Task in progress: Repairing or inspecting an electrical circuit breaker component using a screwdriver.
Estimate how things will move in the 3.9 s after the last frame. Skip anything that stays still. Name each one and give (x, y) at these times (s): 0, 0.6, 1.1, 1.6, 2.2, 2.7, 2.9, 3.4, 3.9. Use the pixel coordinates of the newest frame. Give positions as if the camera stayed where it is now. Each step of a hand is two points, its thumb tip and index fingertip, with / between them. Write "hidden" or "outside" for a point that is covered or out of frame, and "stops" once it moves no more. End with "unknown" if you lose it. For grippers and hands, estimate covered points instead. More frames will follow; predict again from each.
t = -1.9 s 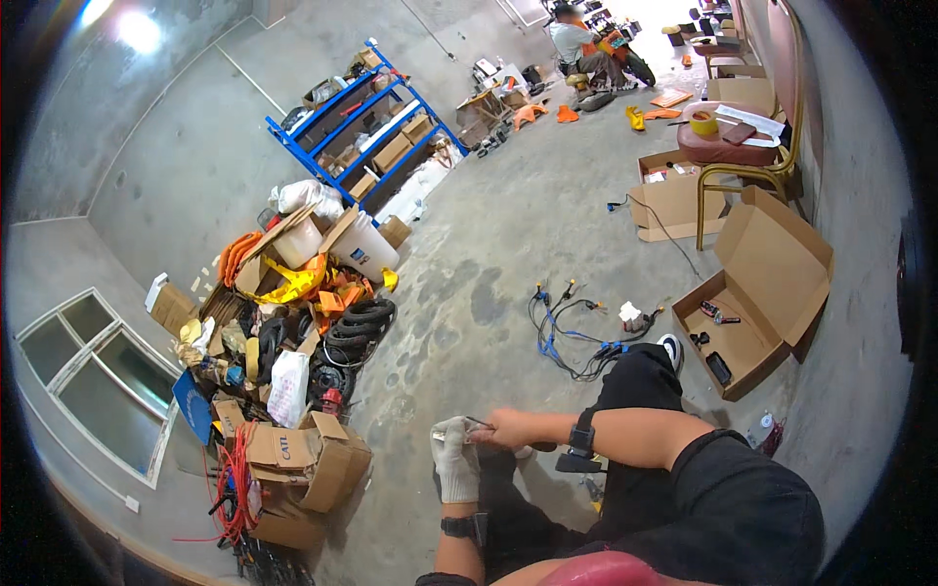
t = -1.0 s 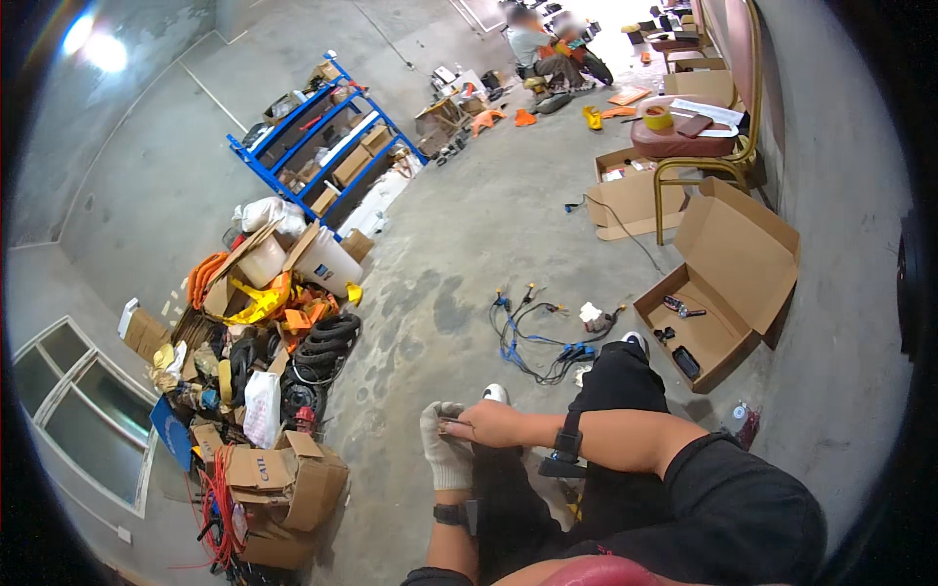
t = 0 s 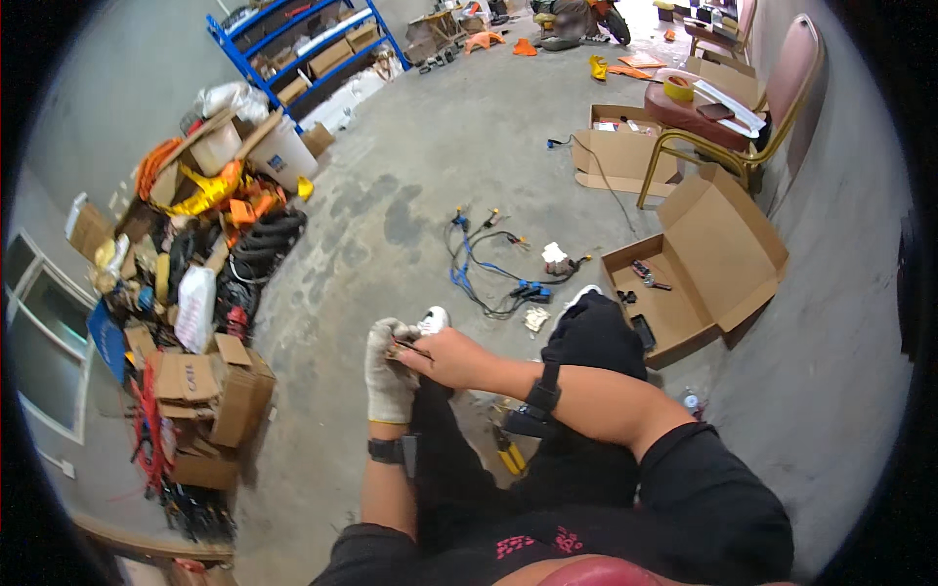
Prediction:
black and red screwdriver: (416, 350) (419, 373) (425, 368) (434, 355) (436, 348) (429, 362) (427, 365) (428, 354) (421, 357)
left hand: (379, 329)/(393, 326) (382, 339)/(387, 321) (394, 337)/(389, 322) (392, 335)/(389, 319) (380, 343)/(372, 311) (354, 336)/(366, 313) (350, 335)/(372, 314) (352, 336)/(376, 316) (349, 337)/(375, 326)
right hand: (401, 358)/(420, 365) (406, 379)/(424, 377) (410, 381)/(420, 375) (405, 371)/(424, 381) (409, 364)/(425, 359) (411, 372)/(425, 367) (411, 376)/(422, 370) (410, 370)/(425, 359) (404, 378)/(432, 357)

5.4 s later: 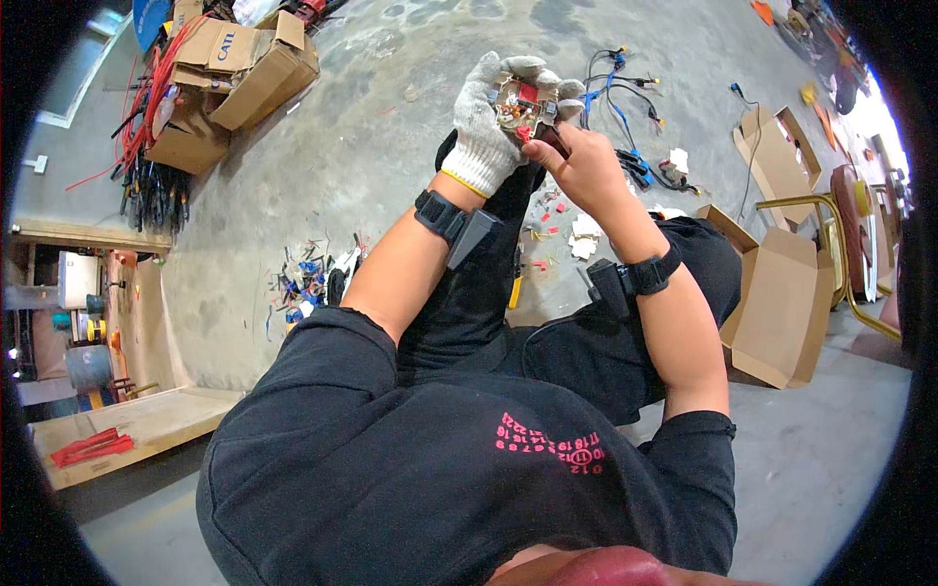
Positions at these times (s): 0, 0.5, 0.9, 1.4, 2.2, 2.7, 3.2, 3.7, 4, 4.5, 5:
opened circuit breaker: (526, 107) (527, 110) (523, 109) (531, 112) (520, 108) (520, 106) (519, 109) (520, 108) (519, 109) (522, 109) (543, 85)
black and red screwdriver: (554, 141) (550, 141) (551, 139) (550, 146) (555, 141) (558, 136) (576, 166) (576, 174) stops
left hand: (486, 55)/(532, 63) (492, 58)/(542, 68) (483, 58)/(530, 64) (495, 57)/(548, 70) (480, 58)/(530, 61) (481, 61)/(528, 59) (478, 57)/(534, 62) (483, 57)/(538, 61) (476, 60)/(530, 63) (485, 58)/(539, 62) (555, 84)/(574, 94)
right hand: (523, 148)/(554, 146) (513, 149)/(554, 150) (523, 148)/(553, 146) (520, 149)/(549, 150) (521, 144)/(552, 151) (524, 139)/(549, 148) (546, 110)/(546, 142) (554, 103)/(549, 137) (569, 93)/(550, 129) (554, 107)/(554, 132) (576, 98)/(567, 119)

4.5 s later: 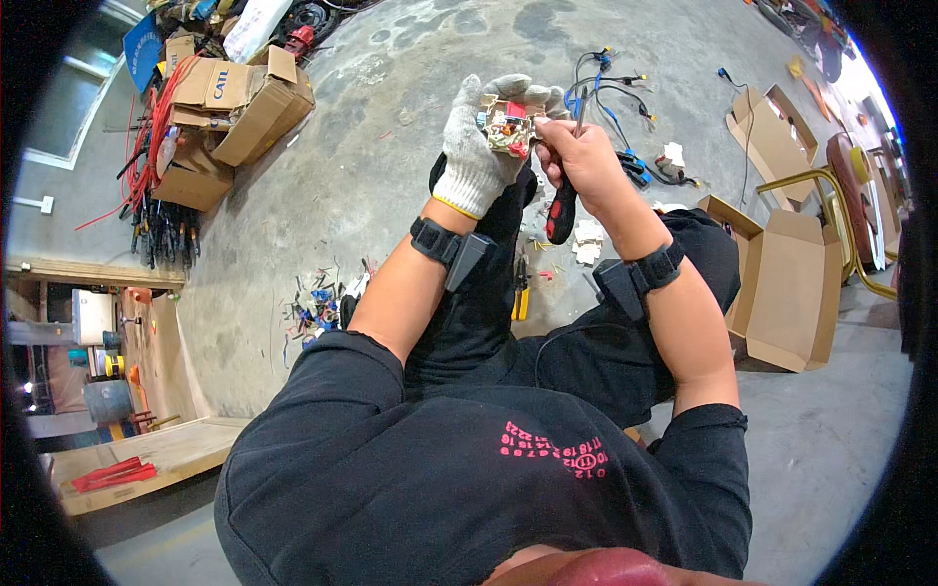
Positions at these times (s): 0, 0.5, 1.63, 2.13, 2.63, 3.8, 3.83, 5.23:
opened circuit breaker: (509, 126) (526, 101) (533, 114) stops
black and red screwdriver: (566, 190) (567, 188) (577, 116) (578, 116) (581, 120) (591, 171) (592, 171) (574, 117)
left hand: (467, 81)/(520, 78) (535, 99)/(557, 106) (480, 78)/(552, 90) (480, 77)/(551, 92) (492, 81)/(550, 92) stops
right hand: (539, 121)/(541, 145) (559, 109)/(553, 131) (550, 123)/(557, 105) (548, 124)/(554, 105) (546, 122)/(555, 108) (579, 92)/(565, 96) (579, 92)/(565, 96) (556, 122)/(560, 106)

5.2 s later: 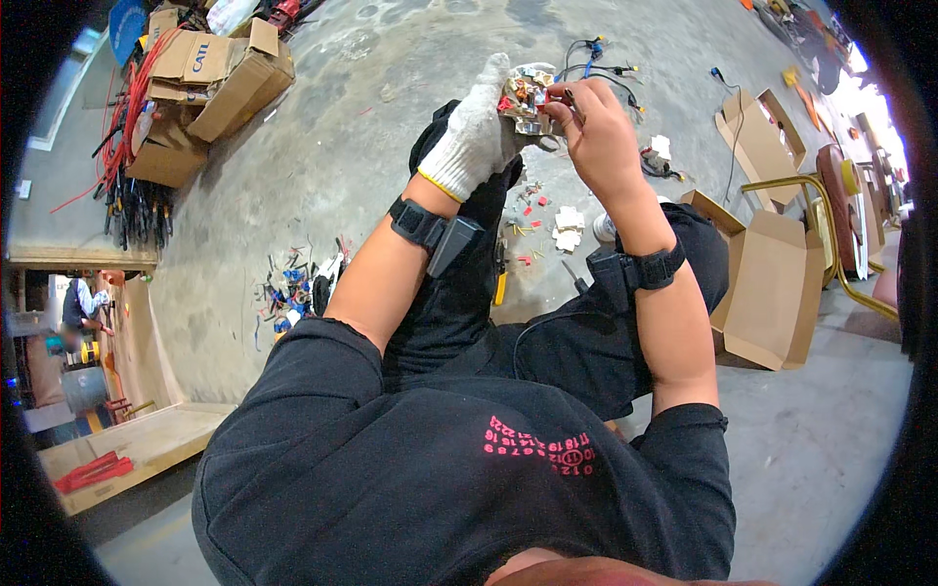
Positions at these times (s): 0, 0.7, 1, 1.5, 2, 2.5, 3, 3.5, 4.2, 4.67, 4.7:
black and red screwdriver: (572, 103) (570, 109) (579, 100) (592, 168) (583, 166) (579, 170) (574, 168) (575, 170) (576, 167) stops
left hand: (491, 57)/(547, 74) (495, 59)/(551, 78) (504, 65)/(555, 87) (491, 61)/(545, 74) (495, 62)/(548, 77) (498, 60)/(549, 77) (507, 65)/(546, 79) (509, 68)/(546, 79) (502, 65)/(545, 78) (490, 58)/(547, 75) (490, 59)/(548, 76)
right hand: (552, 106)/(558, 90) (545, 117)/(555, 98) (548, 117)/(558, 97) (567, 89)/(561, 103) (552, 98)/(547, 102) (551, 94)/(543, 105) (541, 107)/(542, 100) stops

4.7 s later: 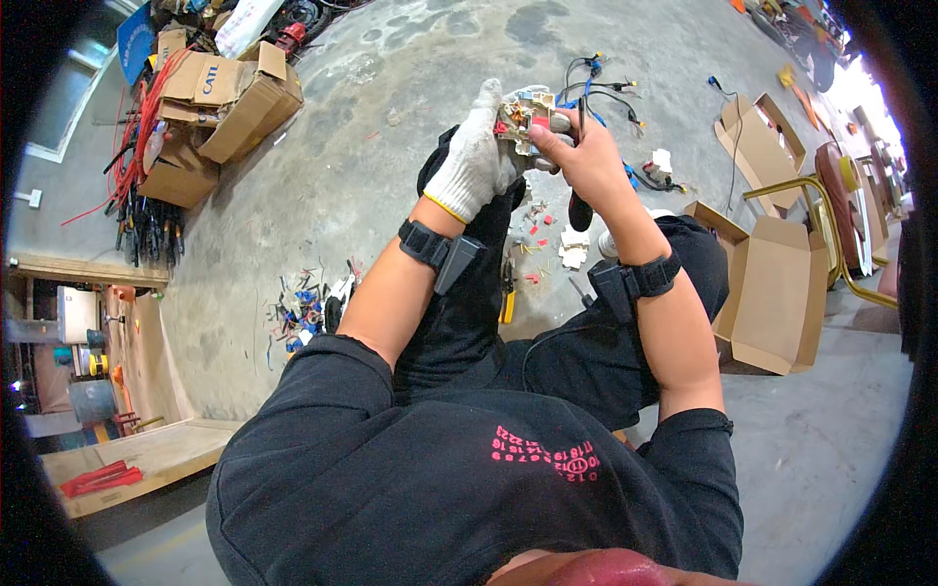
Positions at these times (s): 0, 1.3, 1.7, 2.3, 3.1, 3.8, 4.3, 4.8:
opened circuit breaker: (526, 119) (542, 134) (543, 132) (542, 129) (545, 128) (542, 142) (539, 144) (535, 136)
black and red screwdriver: (580, 183) (589, 122) (575, 134) (591, 127) (609, 130) (599, 180) (587, 181) (584, 192)
left hand: (489, 83)/(544, 97) (561, 148)/(565, 118) (567, 149)/(565, 118) (566, 145)/(565, 126) (565, 145)/(566, 126) (520, 96)/(559, 120) (507, 91)/(553, 123) (494, 82)/(561, 115)
right hand: (535, 127)/(541, 121) (555, 124)/(561, 114) (556, 125)/(557, 113) (561, 128)/(568, 120) (568, 119)/(562, 111) (565, 104)/(565, 114) (550, 115)/(550, 119) (572, 98)/(556, 132)

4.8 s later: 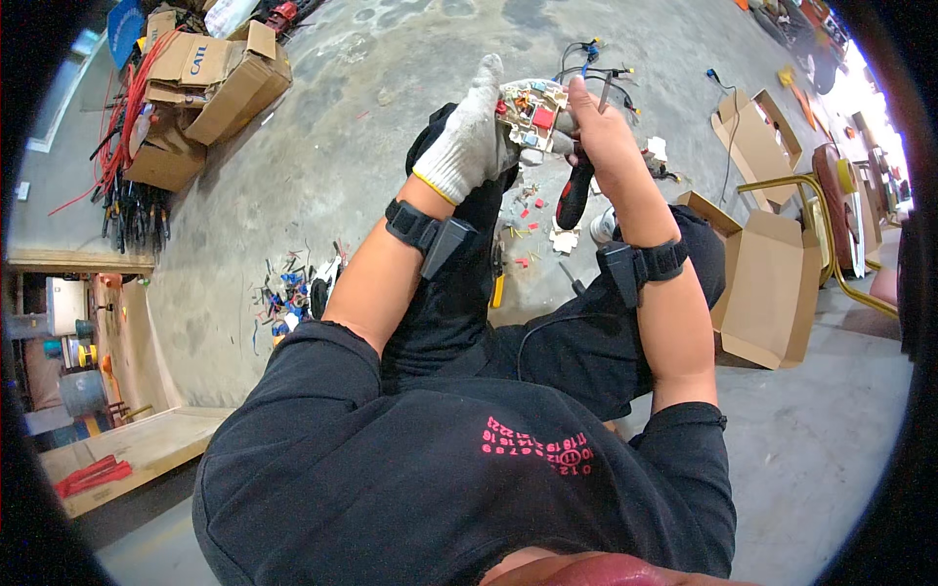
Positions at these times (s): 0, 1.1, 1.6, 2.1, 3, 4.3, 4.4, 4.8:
opened circuit breaker: (532, 116) (519, 90) (521, 92) (524, 101) (523, 95) (516, 106) stops
black and red screwdriver: (580, 176) (576, 124) (576, 126) (563, 125) (572, 131) (570, 127) (570, 127) (578, 126)
left hand: (490, 59)/(560, 96) (485, 62)/(527, 64) (492, 61)/(534, 68) (502, 65)/(541, 76) (493, 64)/(535, 74) (490, 65)/(533, 86) stops
right hand: (572, 79)/(554, 113) (546, 121)/(551, 97) (542, 127)/(544, 111) (543, 132)/(549, 115) (541, 129)/(541, 112) stops

